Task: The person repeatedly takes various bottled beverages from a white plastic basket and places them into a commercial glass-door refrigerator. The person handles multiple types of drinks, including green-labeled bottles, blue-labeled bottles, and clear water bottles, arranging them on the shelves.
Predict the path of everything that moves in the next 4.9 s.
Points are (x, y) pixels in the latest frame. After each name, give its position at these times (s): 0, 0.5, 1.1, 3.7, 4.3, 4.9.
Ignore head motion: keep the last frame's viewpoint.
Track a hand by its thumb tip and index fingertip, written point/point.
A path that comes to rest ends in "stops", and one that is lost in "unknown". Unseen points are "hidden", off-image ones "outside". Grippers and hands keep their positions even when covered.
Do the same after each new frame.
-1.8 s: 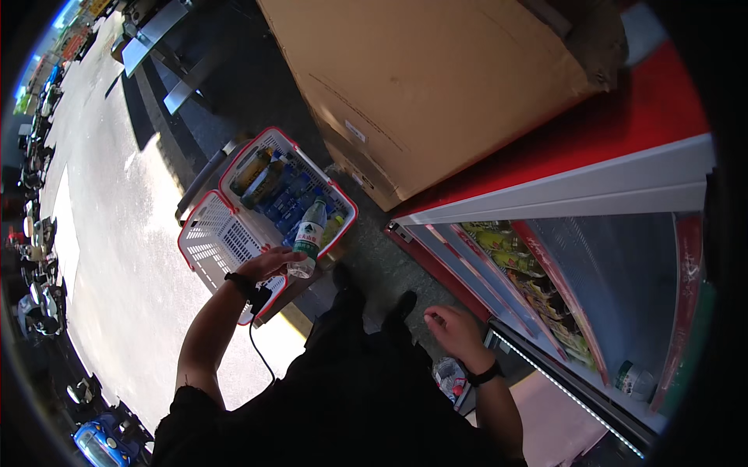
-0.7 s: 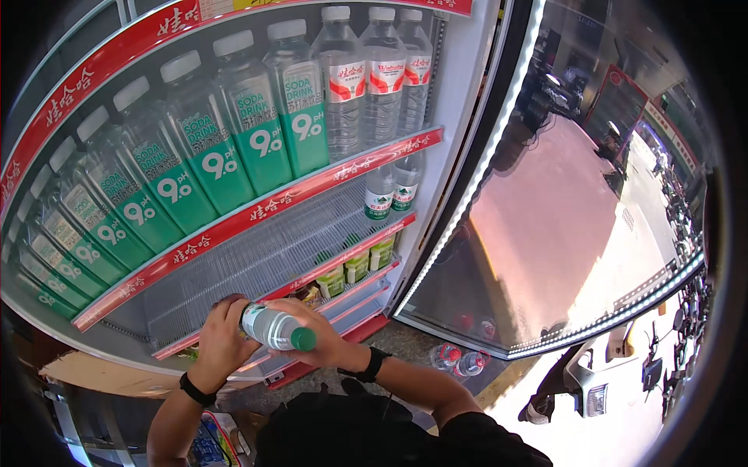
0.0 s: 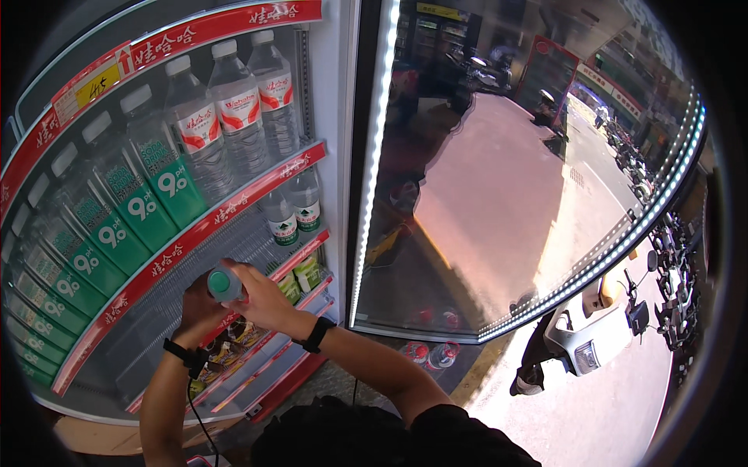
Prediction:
clear water bottle with green cap: (223, 284) (238, 252) (259, 234) stops
left hand: (237, 298)/(227, 276) (257, 277)/(244, 260) (276, 261)/(271, 233) outside outside outside
right hand: (226, 304)/(224, 260) (279, 301)/(284, 272) (318, 322)/(319, 312) (224, 446)/(224, 443) (249, 449)/(251, 446) (263, 454)/(264, 450)

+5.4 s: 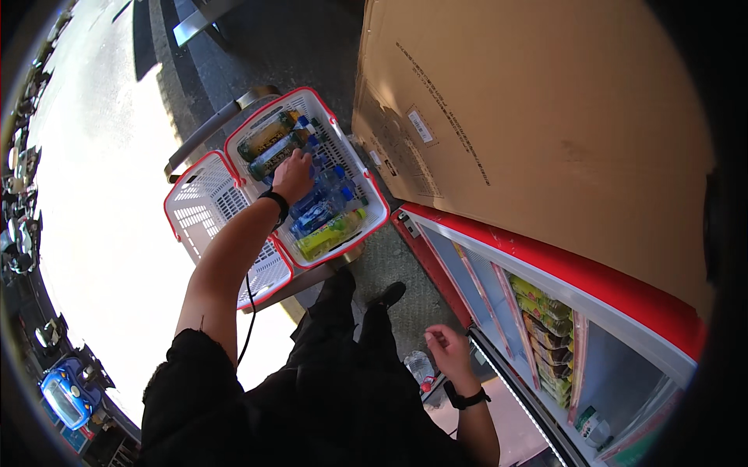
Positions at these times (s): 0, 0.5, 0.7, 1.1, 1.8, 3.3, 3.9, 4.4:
blue Mizone drink bottle: (298, 179) (299, 311) (426, 464) outside (631, 359) (635, 327) stops
blue Mizone drink bottle: (321, 211) (321, 211) (321, 211) (321, 211) (321, 211) (321, 211) (321, 194) (321, 192)
left hand: (309, 177)/(306, 162) (281, 256)/(265, 240) (376, 367)/(381, 354) (499, 452)/(536, 450) (539, 359)/(569, 326) (311, 235)/(300, 223) (303, 189)/(288, 197) (318, 189)/(306, 199)
right hand: (428, 335)/(429, 332) (441, 352)/(442, 341) (442, 373)/(451, 350) (473, 405)/(523, 372) (605, 319)/(623, 298) (498, 355)/(501, 353) (444, 358)/(445, 354) (446, 363)/(447, 359)

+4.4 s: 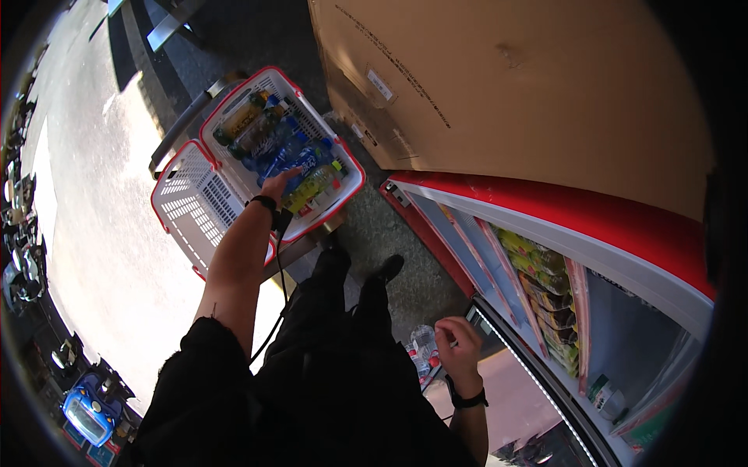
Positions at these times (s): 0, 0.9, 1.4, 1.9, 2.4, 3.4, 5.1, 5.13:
blue Mizone drink bottle: (299, 167) (442, 340) (573, 387) (623, 332) (640, 292) (636, 305) stops
blue Mizone drink bottle: (284, 152) (284, 152) (284, 152) (284, 152) (284, 152) (284, 152) (356, 239) (369, 245)
left hand: (297, 165)/(288, 178) (380, 334)/(382, 288) (522, 355)/(572, 313) (542, 304)/(563, 269) (384, 257)/(385, 239) (292, 253)/(288, 243) (363, 275)/(355, 231) (377, 285)/(372, 239)
right hand: (438, 330)/(438, 325) (442, 343)/(450, 292) (544, 393)/(587, 347) (598, 323)/(633, 288) (621, 278)/(641, 248) (530, 313)/(546, 303) (441, 329)/(441, 309) (443, 330)/(444, 308)

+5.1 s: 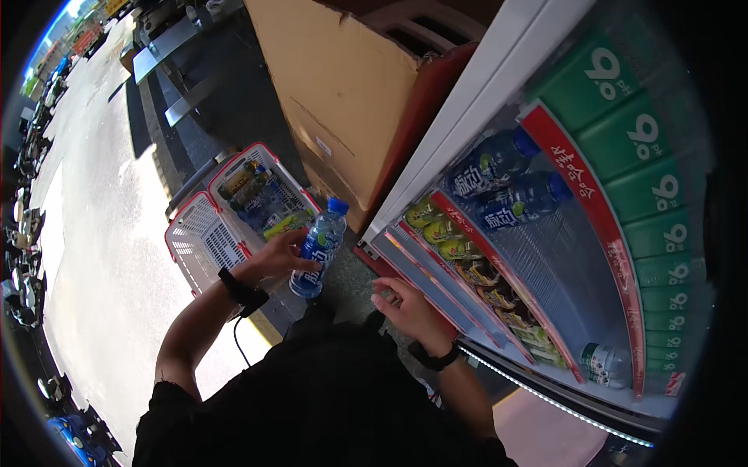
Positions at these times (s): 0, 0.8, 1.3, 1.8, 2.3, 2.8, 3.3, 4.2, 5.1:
blue Mizone drink bottle: (318, 250) (537, 274) (536, 234) (526, 212) (533, 211) (543, 231) (563, 273) hidden hidden
blue Mizone drink bottle: hidden hidden hidden hidden hidden (264, 207) (264, 207) (264, 207) (280, 217)
left hand: (319, 268)/(318, 242) (516, 280)/(553, 245) (492, 273)/(500, 229) (427, 293)/(430, 268) (307, 296)/(305, 281) (291, 265)/(289, 259) (270, 240)/(264, 232) (265, 223)/(260, 215) (275, 235)/(269, 222)
right hand: (373, 299)/(374, 284) (513, 282)/(562, 260) (526, 237)/(549, 224) (512, 220)/(540, 209) (518, 219)/(541, 208) (532, 230)/(551, 223) (576, 278)/(574, 310) (606, 309)/(598, 310) (615, 312)/(607, 310)

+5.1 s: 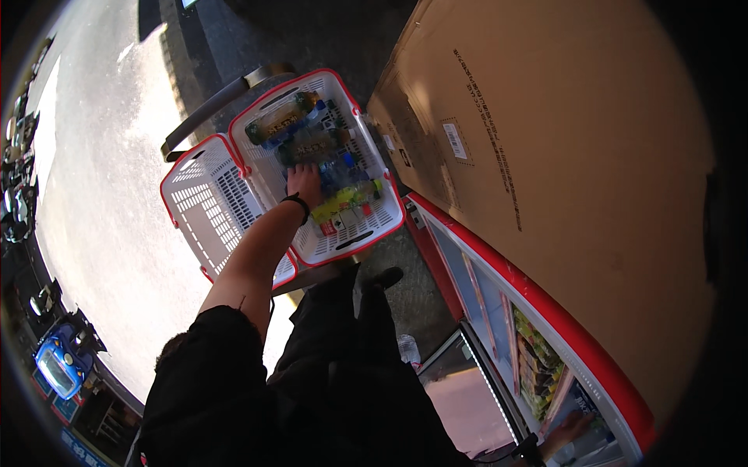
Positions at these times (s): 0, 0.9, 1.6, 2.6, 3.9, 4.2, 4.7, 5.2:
blue Mizone drink bottle: hidden (596, 394) (596, 411) stops
blue Mizone drink bottle: (331, 172) (381, 299) (520, 459) (588, 407) stops
left hand: (317, 191)/(312, 170) (375, 305)/(370, 260) (488, 444)/(526, 425) (561, 407)/(575, 392) (605, 413)/(616, 399) (606, 411)/(628, 393) (616, 403)/(632, 383) (607, 401)/(635, 373)
right hand: (587, 416)/(584, 407) (586, 381)/(607, 371) (493, 450)/(535, 429) (583, 397)/(603, 383) (572, 392)/(594, 378) stops

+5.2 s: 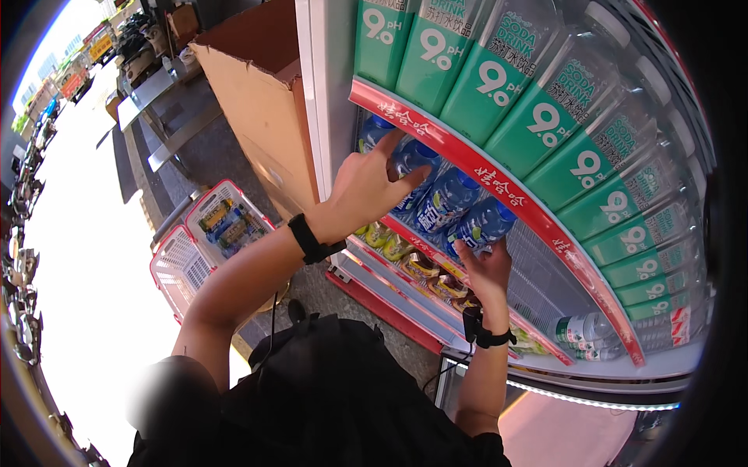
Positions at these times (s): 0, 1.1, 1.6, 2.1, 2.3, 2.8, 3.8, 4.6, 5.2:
blue Mizone drink bottle: hidden (217, 221) (217, 221) (217, 221) (217, 221) (218, 228) (235, 271) (492, 389) (533, 278)
left hand: (420, 176)/(400, 135) (234, 265)/(231, 262) (239, 255)/(231, 245) (244, 251)/(241, 244) (243, 229)/(243, 218) (243, 234)/(244, 232) (252, 282)/(254, 260) (460, 378)/(497, 357) (409, 325)/(424, 308)
right hand: (458, 241)/(482, 220) (319, 286)/(320, 280) (313, 289)/(313, 283) (310, 287)/(311, 283) (313, 295)/(314, 290) (316, 300)/(317, 296) (303, 312)/(294, 270) (426, 330)/(456, 301) (480, 266)/(511, 252)

